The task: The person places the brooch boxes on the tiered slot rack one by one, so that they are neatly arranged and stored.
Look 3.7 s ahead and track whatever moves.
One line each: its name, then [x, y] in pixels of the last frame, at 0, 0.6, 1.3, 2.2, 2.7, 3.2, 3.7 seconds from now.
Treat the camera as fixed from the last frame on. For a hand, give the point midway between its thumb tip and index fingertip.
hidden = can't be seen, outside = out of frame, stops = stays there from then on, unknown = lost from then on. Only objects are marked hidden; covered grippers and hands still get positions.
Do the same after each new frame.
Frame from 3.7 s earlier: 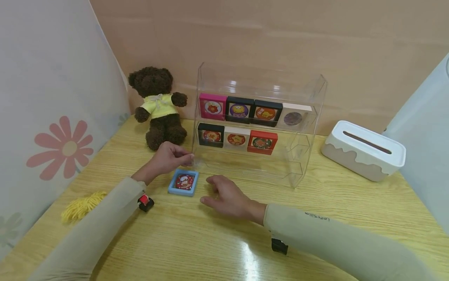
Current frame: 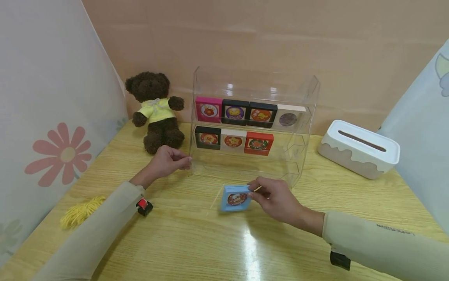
light blue brooch box: [236, 198] [266, 188] [292, 157] [295, 131] [289, 138] [286, 140] [284, 142]
right hand: [253, 197] [284, 186] [313, 154] [316, 127] [307, 133] [304, 137] [301, 139]

